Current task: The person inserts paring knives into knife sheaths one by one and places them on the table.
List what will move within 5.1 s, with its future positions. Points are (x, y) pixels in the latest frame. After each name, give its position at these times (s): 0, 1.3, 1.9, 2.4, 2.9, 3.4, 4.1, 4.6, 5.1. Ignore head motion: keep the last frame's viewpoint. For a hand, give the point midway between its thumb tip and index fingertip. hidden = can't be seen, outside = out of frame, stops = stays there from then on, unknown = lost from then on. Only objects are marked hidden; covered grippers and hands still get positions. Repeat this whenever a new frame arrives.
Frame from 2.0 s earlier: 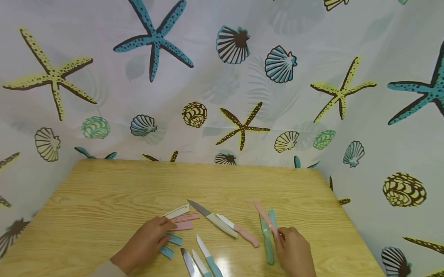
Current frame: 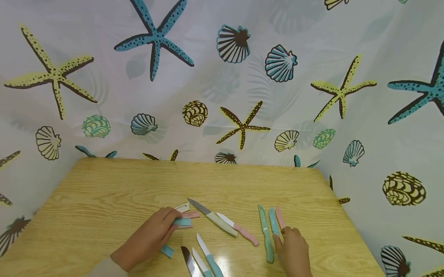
blue knife sheath: (180, 222) (186, 230) (185, 230) (185, 228) (184, 233) (185, 237) (200, 242) (199, 243) (215, 228)
blue-handled paring knife with white blade: (209, 256) (209, 256) (217, 250) (222, 244) (220, 245) (218, 248) (213, 246) (211, 247) (231, 239)
left hand: (184, 218) (191, 225) (190, 225) (190, 223) (189, 228) (189, 232) (204, 237) (203, 237) (184, 223)
right hand: (276, 232) (219, 257) (224, 253) (229, 244) (230, 245) (229, 248) (223, 248) (222, 246) (239, 242)

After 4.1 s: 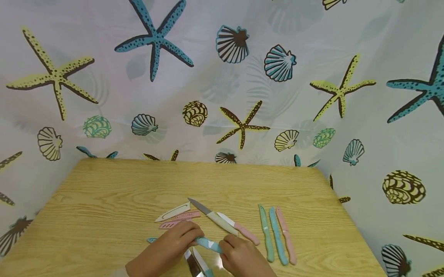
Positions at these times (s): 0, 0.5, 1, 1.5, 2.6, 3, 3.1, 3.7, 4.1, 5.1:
blue knife sheath: (201, 241) (199, 242) (216, 227) (254, 218) (298, 215) (293, 218) (290, 218) stops
blue-handled paring knife with white blade: (213, 245) (211, 246) (231, 238) (266, 233) (303, 230) (298, 232) (296, 231) stops
blue knife sheath: (153, 241) (153, 241) (153, 241) (153, 241) (161, 248) (161, 247) (162, 247) (169, 240) (174, 226) (177, 228)
left hand: (205, 236) (203, 236) (184, 222) (174, 243) (171, 247) (171, 246) (171, 246) (172, 241) (178, 227) (181, 225)
right hand: (223, 247) (222, 245) (240, 241) (269, 238) (303, 237) (297, 237) (296, 238) (296, 239) (291, 229) unknown

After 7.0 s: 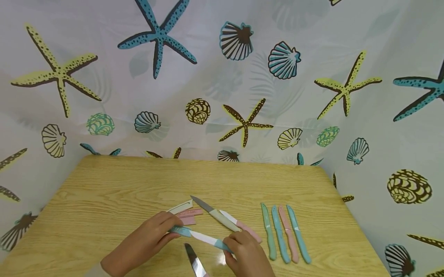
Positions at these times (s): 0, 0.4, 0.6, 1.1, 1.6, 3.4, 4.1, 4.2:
blue knife sheath: (180, 230) (181, 232) (188, 238) (196, 241) (194, 239) (308, 220) (304, 222) (304, 222)
blue-handled paring knife with white blade: (216, 242) (216, 243) (212, 245) (210, 245) (211, 249) (315, 237) (310, 236) (310, 236)
left hand: (185, 227) (188, 228) (194, 233) (201, 237) (197, 225) (181, 220) (180, 216) (181, 215)
right hand: (225, 243) (225, 242) (221, 244) (219, 245) (221, 248) (314, 242) (309, 240) (309, 240)

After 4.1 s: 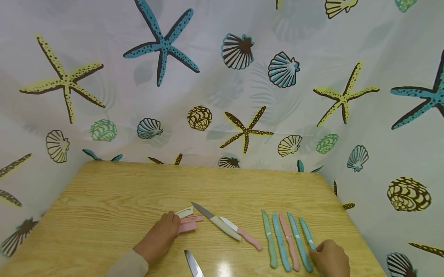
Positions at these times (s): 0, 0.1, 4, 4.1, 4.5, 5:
pink-handled knife with wide steel blade: (195, 268) (195, 268) (224, 261) (229, 254) (228, 246) (227, 245)
right hand: (310, 248) (310, 248) (241, 265) (245, 261) (245, 254) (245, 253)

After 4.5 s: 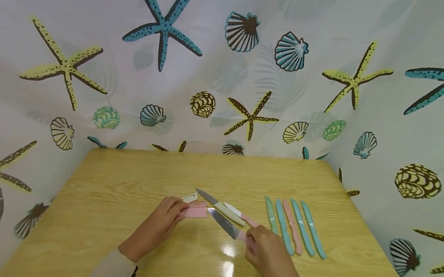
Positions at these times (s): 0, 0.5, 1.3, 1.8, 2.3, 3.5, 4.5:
wide pink knife sheath: (194, 212) (194, 213) (195, 215) (196, 220) (203, 224) (207, 226) (210, 229)
left hand: (190, 208) (191, 209) (191, 209) (194, 213) (200, 217) (204, 219) (207, 223)
right hand: (248, 238) (248, 237) (252, 238) (252, 236) (243, 236) (237, 230) (235, 232)

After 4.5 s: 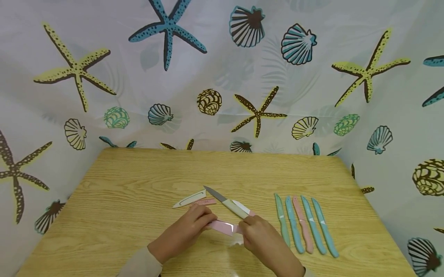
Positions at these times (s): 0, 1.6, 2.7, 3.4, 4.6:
wide pink knife sheath: (219, 225) (332, 213) stops
pink-handled knife with wide steel blade: (234, 229) (339, 228) (337, 230) hidden (337, 231)
cream knife sheath: (191, 199) (191, 199) (195, 196) (197, 196) (197, 190)
left hand: (216, 220) (192, 194) (193, 194) (194, 197) (189, 193)
right hand: (245, 228) (337, 236) (337, 237) (313, 225) (288, 225)

